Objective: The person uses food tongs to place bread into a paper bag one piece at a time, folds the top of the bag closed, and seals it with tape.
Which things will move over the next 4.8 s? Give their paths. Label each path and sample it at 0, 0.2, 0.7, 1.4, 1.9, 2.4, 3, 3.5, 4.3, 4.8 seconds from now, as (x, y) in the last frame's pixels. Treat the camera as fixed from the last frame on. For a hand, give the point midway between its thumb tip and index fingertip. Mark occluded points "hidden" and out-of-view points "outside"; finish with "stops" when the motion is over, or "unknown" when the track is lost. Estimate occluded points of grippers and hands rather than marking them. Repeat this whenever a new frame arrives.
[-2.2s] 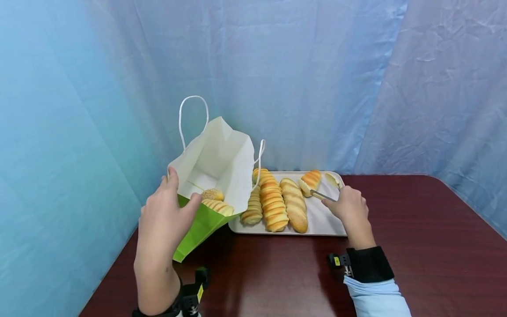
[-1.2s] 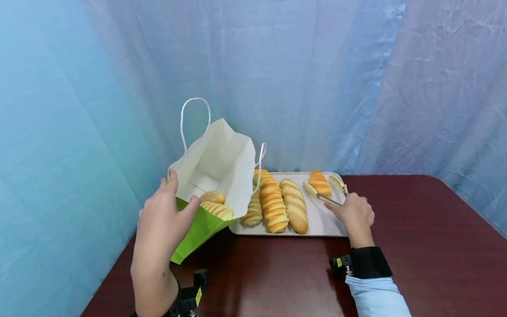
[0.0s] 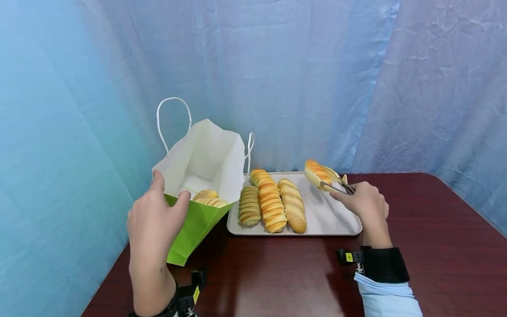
green paper bag: (198, 192) (199, 193) (206, 193) (203, 196) (197, 195) (191, 197) (191, 197) stops
short orange striped bread roll: (318, 171) (318, 170) (317, 174) (316, 174) (315, 173) (314, 173) (314, 173) (314, 172) (303, 181) (303, 182)
left hand: (170, 180) (169, 181) (176, 181) (178, 181) (161, 180) (152, 179) (154, 177) (162, 195) (150, 201) (152, 200)

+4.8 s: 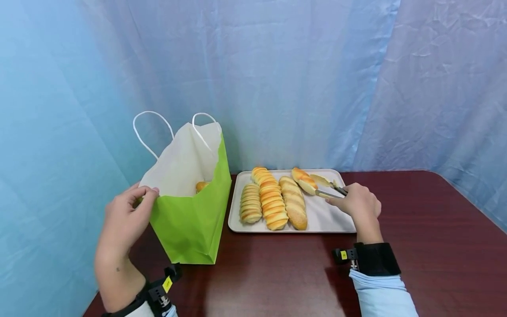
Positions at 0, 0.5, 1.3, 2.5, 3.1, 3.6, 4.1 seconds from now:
cream and metal food tongs: (326, 188) (341, 192) (340, 191) (335, 178) (330, 169) (327, 169) (325, 169)
short orange striped bread roll: (304, 180) (316, 186) (322, 184) (317, 165) (308, 154) (306, 154) (304, 156)
left hand: (154, 198) (158, 187) (157, 181) (155, 179) stops
right hand: (335, 196) (352, 209) (350, 206) (345, 184) (340, 176) stops

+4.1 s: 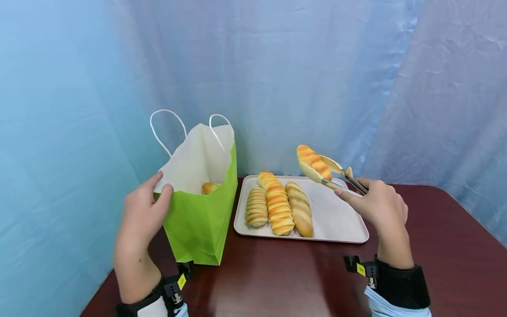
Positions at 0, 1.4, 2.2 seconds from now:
cream and metal food tongs: (334, 176) (315, 171) (256, 118)
short orange striped bread roll: (314, 162) (287, 152) (217, 111)
right hand: (346, 184) (328, 177) (282, 136)

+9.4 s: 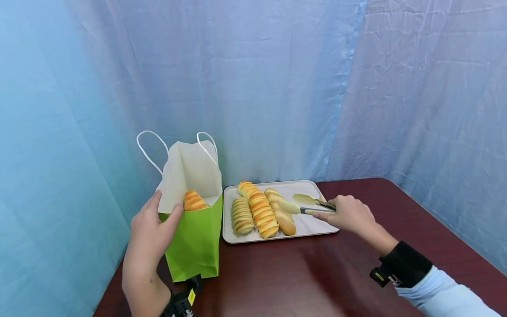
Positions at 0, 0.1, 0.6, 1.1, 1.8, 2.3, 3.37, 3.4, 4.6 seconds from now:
cream and metal food tongs: (309, 206) (309, 209) (300, 214) (312, 208) (308, 211) (313, 209) (314, 212) (314, 212) (321, 209)
long pale baguette loaf: (280, 212) (280, 212) (280, 211) (293, 208) (294, 207) (298, 206) (300, 210) (300, 210) (303, 205)
left hand: (170, 195) (170, 195) (168, 196) (166, 196) (168, 196) (170, 195) (169, 194) (169, 194) (180, 191)
right hand: (321, 213) (321, 219) (314, 226) (328, 220) (321, 222) (324, 216) (325, 218) (325, 218) (333, 216)

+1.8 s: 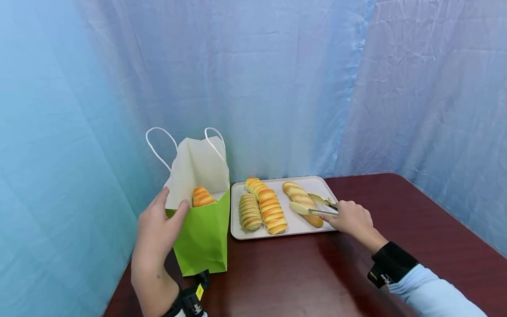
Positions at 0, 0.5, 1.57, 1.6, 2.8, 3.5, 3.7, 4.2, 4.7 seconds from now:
cream and metal food tongs: (317, 208) (322, 206) (323, 209) (323, 209) (330, 205) (337, 201) (338, 198) (340, 195) (339, 189)
long pale baguette loaf: (303, 203) (307, 203) (309, 207) (309, 207) (312, 202) (317, 194) (317, 192) (317, 187) (315, 182)
left hand: (177, 192) (179, 191) (177, 191) (177, 191) (189, 188) (188, 187) unknown
right hand: (331, 219) (333, 213) (335, 215) (335, 215) (343, 212) (352, 205) (353, 203) (356, 201) (355, 195)

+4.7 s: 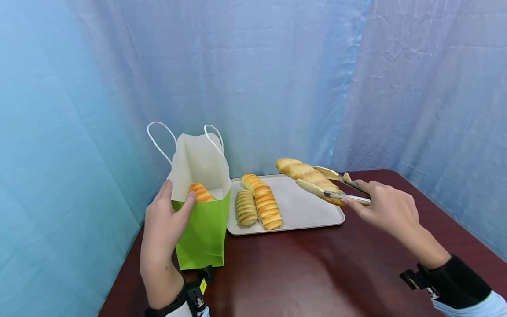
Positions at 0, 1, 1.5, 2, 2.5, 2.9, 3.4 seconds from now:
cream and metal food tongs: (334, 187) (321, 176) (316, 171) (312, 165) (307, 164) (301, 161) (279, 160)
long pale baguette loaf: (310, 180) (294, 167) (289, 162) (283, 153) (278, 153) (270, 152) (247, 151)
right hand: (349, 193) (339, 182) (334, 177) (332, 172) (328, 171) (320, 169) (298, 167)

